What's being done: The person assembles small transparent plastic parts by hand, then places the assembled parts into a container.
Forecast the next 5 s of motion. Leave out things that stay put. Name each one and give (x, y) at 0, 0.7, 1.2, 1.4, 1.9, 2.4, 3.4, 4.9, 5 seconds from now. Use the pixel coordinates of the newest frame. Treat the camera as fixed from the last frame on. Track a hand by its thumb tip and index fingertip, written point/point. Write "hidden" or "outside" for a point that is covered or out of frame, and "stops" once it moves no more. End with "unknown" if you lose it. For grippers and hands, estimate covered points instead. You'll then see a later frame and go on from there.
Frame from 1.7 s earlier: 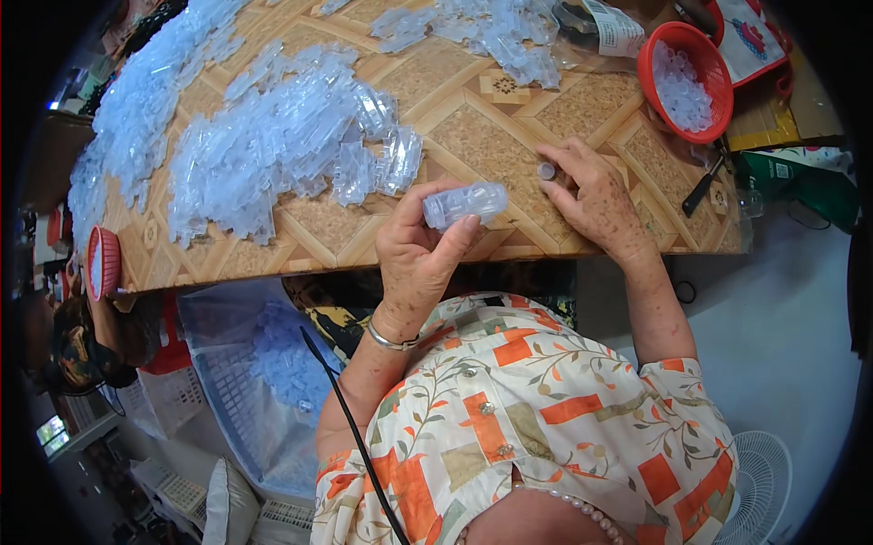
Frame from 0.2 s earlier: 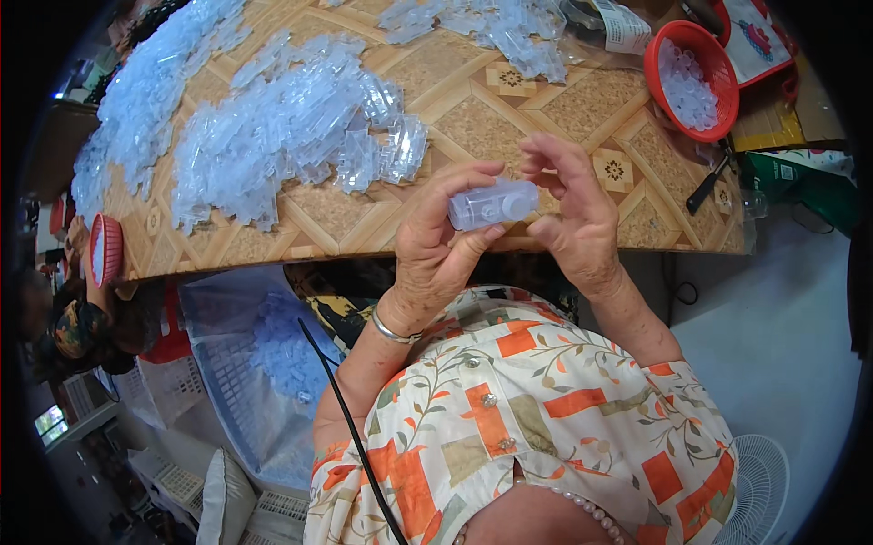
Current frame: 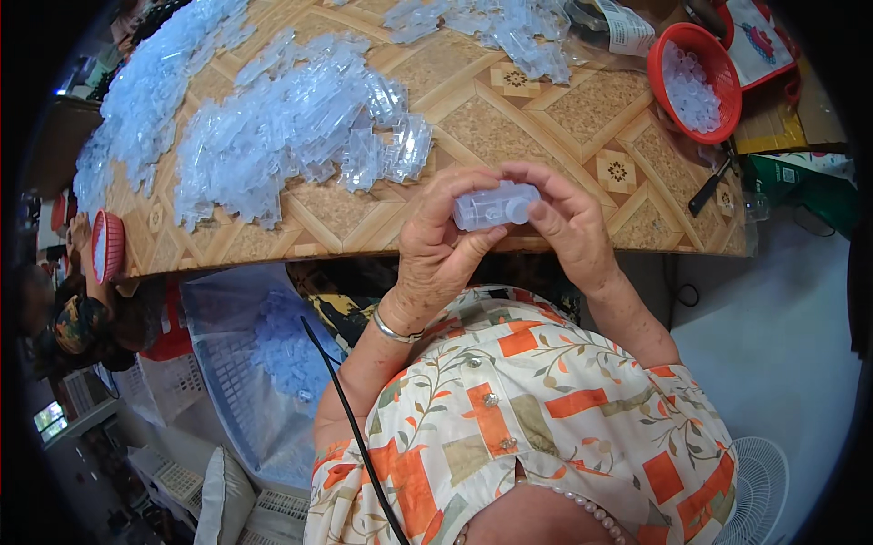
transparent plastic casing: (495, 206) (483, 206) (465, 214) (269, 217) hidden hidden hidden hidden hidden
clear plastic half shell: (412, 147) (412, 147) (412, 147) (412, 147) (412, 147) (418, 145) (444, 183) hidden hidden
clear plastic half shell with round hole: hidden hidden hidden hidden hidden hidden (518, 85) (552, 173) (557, 178)
left hand: (503, 226)/(491, 180) (490, 227)/(475, 185) (459, 232)/(459, 198) (260, 249)/(271, 194) (152, 375)/(146, 343) (365, 187)/(363, 155) (456, 197)/(439, 158) unknown
right hand: (529, 203)/(513, 161) (498, 217)/(490, 179) (486, 223)/(478, 179) (490, 199)/(483, 150) (443, 182)/(444, 125) (424, 179)/(436, 106) (534, 112)/(534, 78) (545, 141)/(540, 132) (537, 148)/(537, 148)

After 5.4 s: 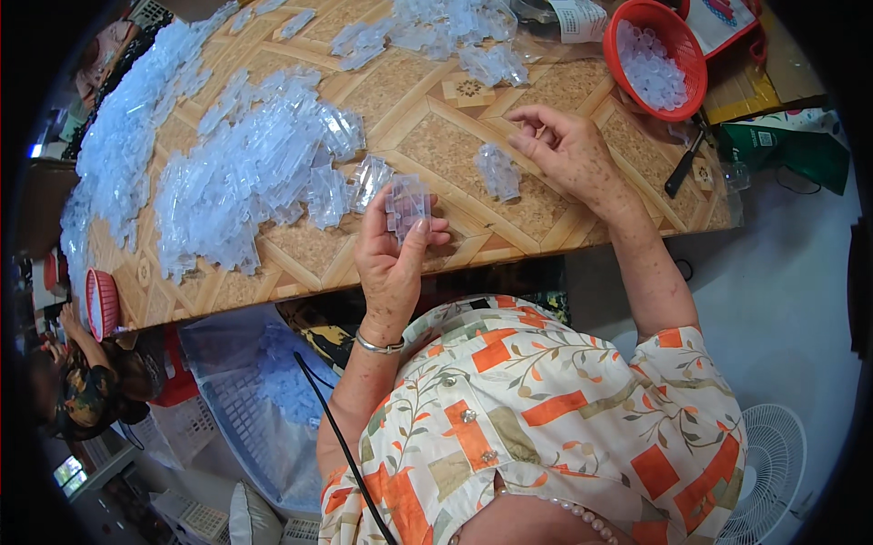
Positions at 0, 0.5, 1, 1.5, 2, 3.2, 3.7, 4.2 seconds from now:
clear plastic half shell: hidden hidden (410, 205) (419, 206) (419, 210) (455, 219) stops
clear plastic half shell with round hole: (498, 172) (494, 170) (481, 173) (472, 180) (427, 208) (458, 215) stops
right hand: (507, 144)/(514, 126) (507, 191)/(496, 136) (471, 192)/(497, 127) (478, 213)/(477, 143) (446, 243)/(428, 177) (459, 251)/(460, 172) (454, 253)/(462, 177) (449, 262)/(468, 176)

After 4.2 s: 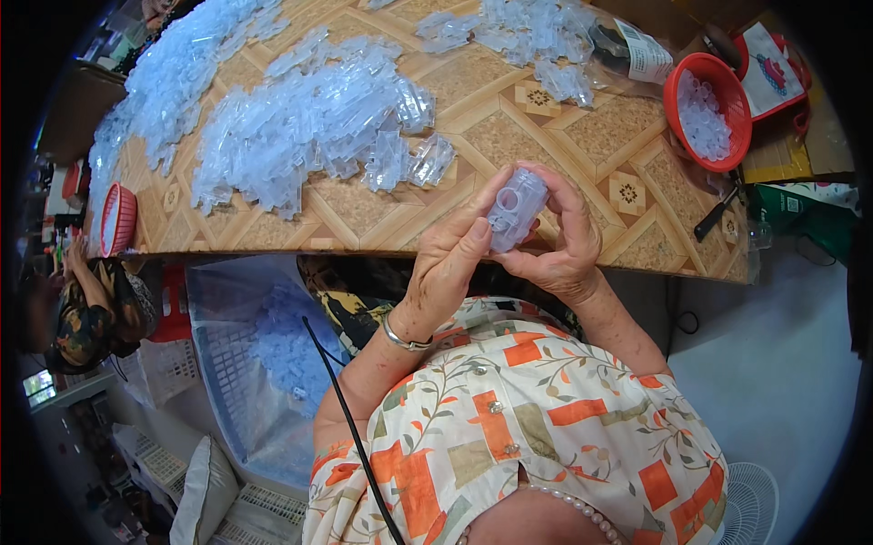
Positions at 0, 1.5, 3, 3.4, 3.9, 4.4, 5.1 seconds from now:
clear plastic half shell: (513, 211) (514, 151) (561, 126) hidden hidden hidden hidden
clear plastic half shell with round hole: (517, 208) (515, 150) (562, 125) hidden hidden hidden hidden
red plastic basket of clear caps: (707, 112) (705, 111) (709, 134) stops
red and white tote bag: (768, 71) (768, 71) (798, 100) hidden (819, 440) (617, 208) (546, 194)
left hand: (484, 218)/(505, 170) (509, 154)/(503, 129) (547, 98)/(555, 62) (771, 155)/(794, 114) unknown
right hand: (492, 249)/(532, 171) (733, 131)/(737, 126) unknown

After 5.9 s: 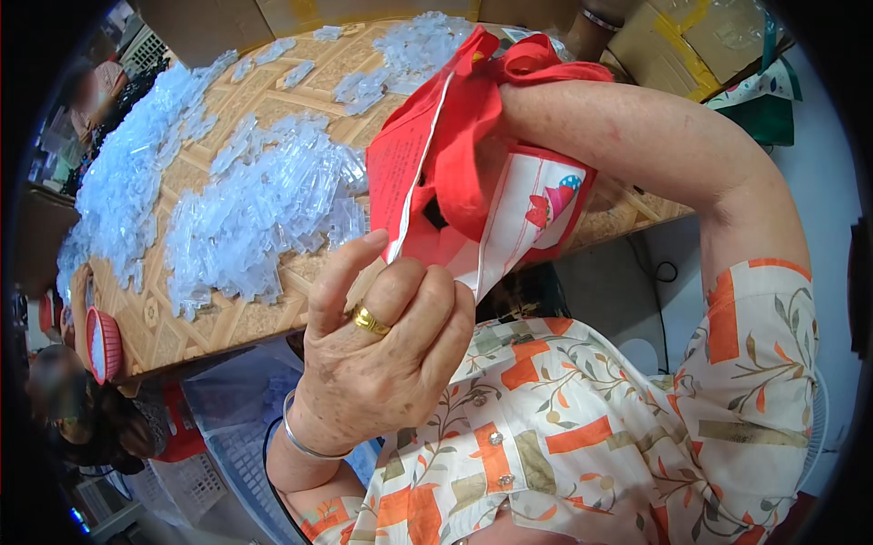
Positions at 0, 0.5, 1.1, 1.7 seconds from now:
red and white tote bag: (471, 177) (468, 169) (481, 137) (599, 114)
left hand: (442, 325)/(451, 300) (447, 313)/(458, 284) (465, 283)/(485, 244) (635, 281)/(559, 92)
right hand: (444, 181)/(426, 167) (462, 171)/(441, 160) (462, 176)/(436, 159) (708, 149)/(658, 133)

